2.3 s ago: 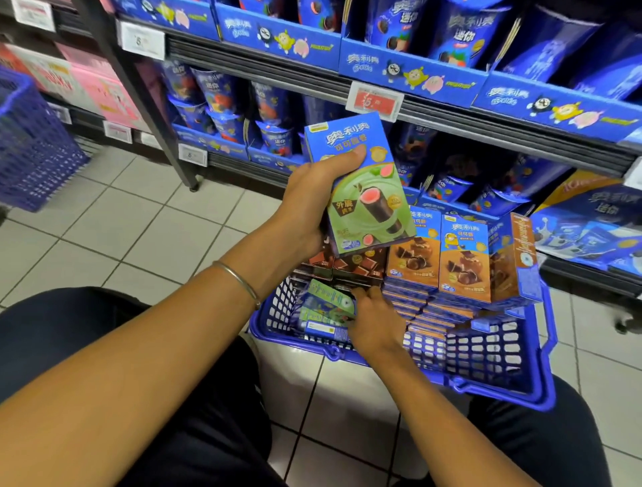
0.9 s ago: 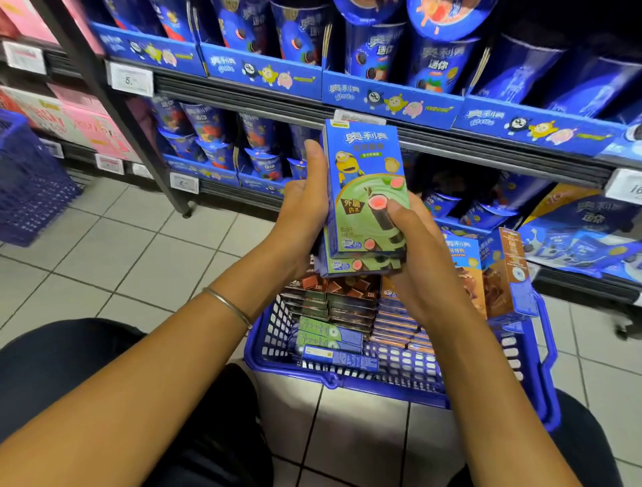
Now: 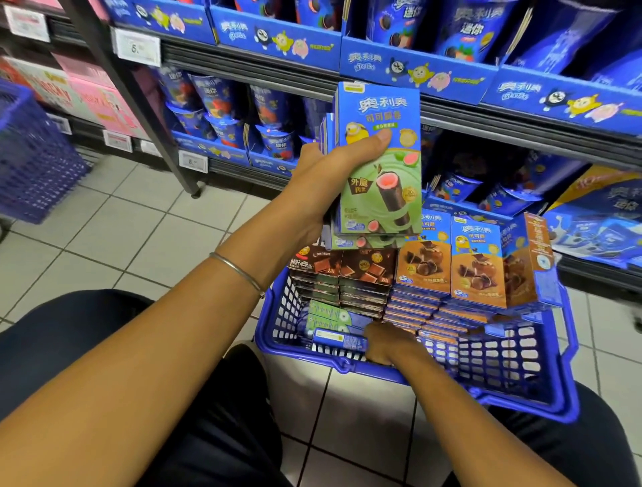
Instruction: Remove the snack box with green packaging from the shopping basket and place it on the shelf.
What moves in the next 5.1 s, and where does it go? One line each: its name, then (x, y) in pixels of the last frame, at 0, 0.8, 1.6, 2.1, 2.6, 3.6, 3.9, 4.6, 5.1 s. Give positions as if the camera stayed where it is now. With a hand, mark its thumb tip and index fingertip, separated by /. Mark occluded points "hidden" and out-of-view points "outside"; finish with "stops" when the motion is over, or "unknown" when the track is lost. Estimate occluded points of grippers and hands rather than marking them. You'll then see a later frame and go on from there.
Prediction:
green and blue Oreo wafer roll box: (378, 161) (339, 103) hidden hidden hidden hidden hidden hidden hidden
green and blue Oreo wafer roll box: (366, 241) (345, 194) hidden hidden hidden hidden hidden hidden hidden
green and blue Oreo wafer roll box: (327, 136) (346, 202) hidden hidden hidden hidden hidden hidden hidden
green and blue Oreo box with long wafer sticks: (339, 339) (422, 208) hidden hidden hidden hidden hidden hidden hidden
left hand: (389, 141)/(351, 152) (334, 96)/(360, 101) unknown
right hand: (372, 353)/(373, 344) (438, 244)/(434, 227) unknown

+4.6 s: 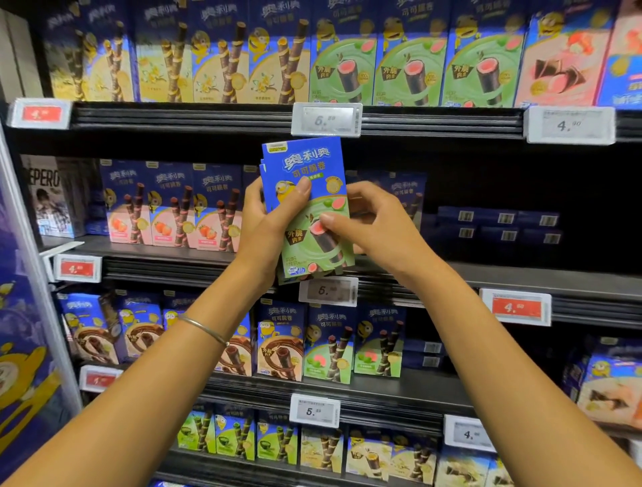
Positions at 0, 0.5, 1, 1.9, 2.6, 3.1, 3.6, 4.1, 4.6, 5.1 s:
green and blue Oreo wafer roll box: (309, 208) (390, 220) (423, 215) (411, 212) (414, 198) stops
green and blue Oreo wafer roll box: (313, 278) (299, 221) (318, 223) (314, 219) (365, 208) (328, 213) (317, 208) (319, 230) stops
green and blue Oreo wafer roll box: hidden hidden hidden hidden (270, 209) (261, 214) (261, 219) (292, 211) (374, 211) (372, 214)
left hand: (305, 181)/(285, 182) (263, 171)/(277, 196) (284, 169)/(296, 195) (281, 165)/(297, 193) (236, 178)/(248, 187) (228, 181)/(240, 191) (233, 184)/(243, 194) (262, 176)/(274, 188) (349, 178)/(338, 190) (376, 217)/(361, 164)
right hand: (323, 214)/(329, 199) (398, 228)/(398, 215) (436, 229)/(440, 236) (418, 212)/(432, 213) (371, 208)/(381, 201) (345, 221)/(354, 220) (331, 219)/(339, 222) (330, 191)/(333, 198) (381, 225)/(392, 216) (387, 230)/(395, 229)

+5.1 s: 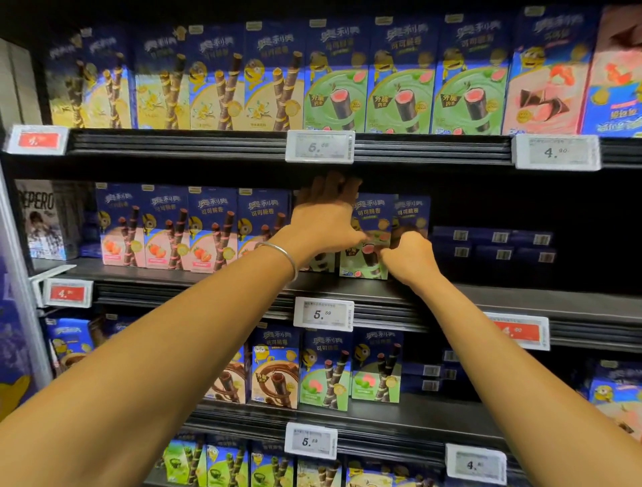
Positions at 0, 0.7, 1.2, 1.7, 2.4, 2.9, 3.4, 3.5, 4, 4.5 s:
green and blue Oreo wafer roll box: (412, 217) (402, 232) (407, 233) (406, 234) (389, 253) hidden hidden hidden hidden hidden
green and blue Oreo wafer roll box: (367, 236) (361, 237) (362, 236) (362, 237) (343, 257) hidden hidden hidden hidden hidden
left hand: (372, 239)/(356, 186) (364, 251)/(349, 197) (364, 251)/(353, 194) (366, 249)/(354, 191) (317, 284)/(305, 259) outside outside outside outside outside
right hand: (383, 251)/(391, 250) (406, 235)/(414, 239) (396, 242)/(401, 240) (395, 243)/(398, 241) (416, 281)/(417, 270) outside outside outside outside outside

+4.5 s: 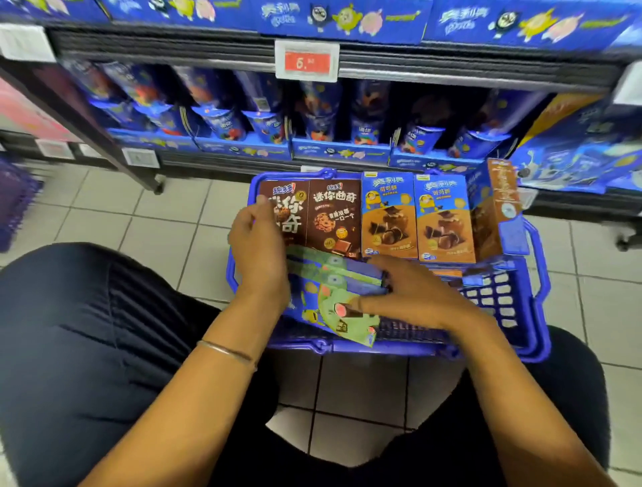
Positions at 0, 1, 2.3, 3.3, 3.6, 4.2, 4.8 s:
green and blue Oreo wafer roll box: (333, 306) (370, 11) hidden hidden hidden hidden hidden
green and blue Oreo wafer roll box: (336, 266) outside hidden hidden hidden hidden hidden
left hand: (266, 202)/(282, 211) outside/(334, 12) unknown
right hand: (350, 302)/(358, 275) (396, 14)/(401, 10) unknown

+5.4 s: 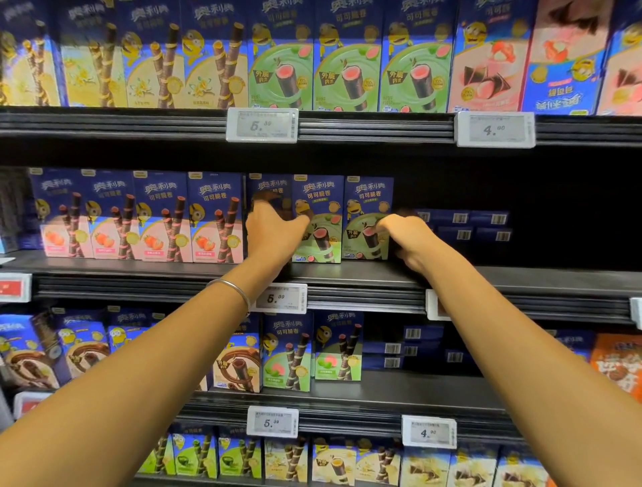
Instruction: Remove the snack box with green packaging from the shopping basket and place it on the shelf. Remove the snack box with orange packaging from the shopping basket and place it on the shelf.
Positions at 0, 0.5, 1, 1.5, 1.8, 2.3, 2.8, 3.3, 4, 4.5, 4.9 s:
left hand: (306, 212)/(281, 205) (286, 247)/(271, 230) outside outside outside outside outside outside outside outside outside
right hand: (369, 231)/(378, 226) (422, 261)/(425, 223) outside outside outside outside outside outside outside outside outside

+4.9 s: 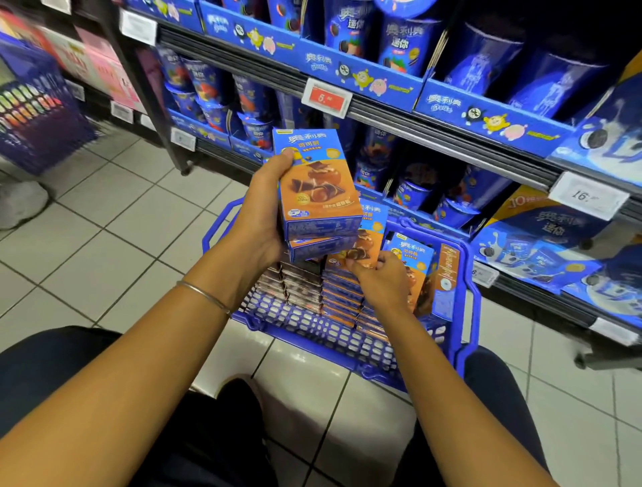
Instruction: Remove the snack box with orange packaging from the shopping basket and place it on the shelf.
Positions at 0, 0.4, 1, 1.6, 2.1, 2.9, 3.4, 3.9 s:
orange and blue Oreo box: (321, 245) (317, 252) (340, 270) (350, 287) (361, 295) (330, 263) outside hidden
orange and blue Oreo box: (316, 183) (314, 190) (344, 251) (353, 274) (362, 282) (315, 208) outside hidden
orange and blue Oreo box: (365, 236) (403, 199) (366, 184) (359, 203) (373, 212) hidden hidden hidden
orange and blue Oreo box: (444, 281) (444, 281) (444, 281) (442, 280) (446, 278) (363, 181) hidden hidden
left hand: (295, 158)/(325, 172) (294, 164)/(319, 180) (330, 167)/(348, 184) (355, 182)/(363, 203) (367, 191)/(378, 215) (327, 175)/(345, 192) outside unknown
right hand: (348, 257)/(364, 263) (412, 223)/(414, 218) (377, 210)/(371, 182) (429, 280)/(452, 285) (444, 266)/(468, 259) (378, 199)/(372, 177) unknown

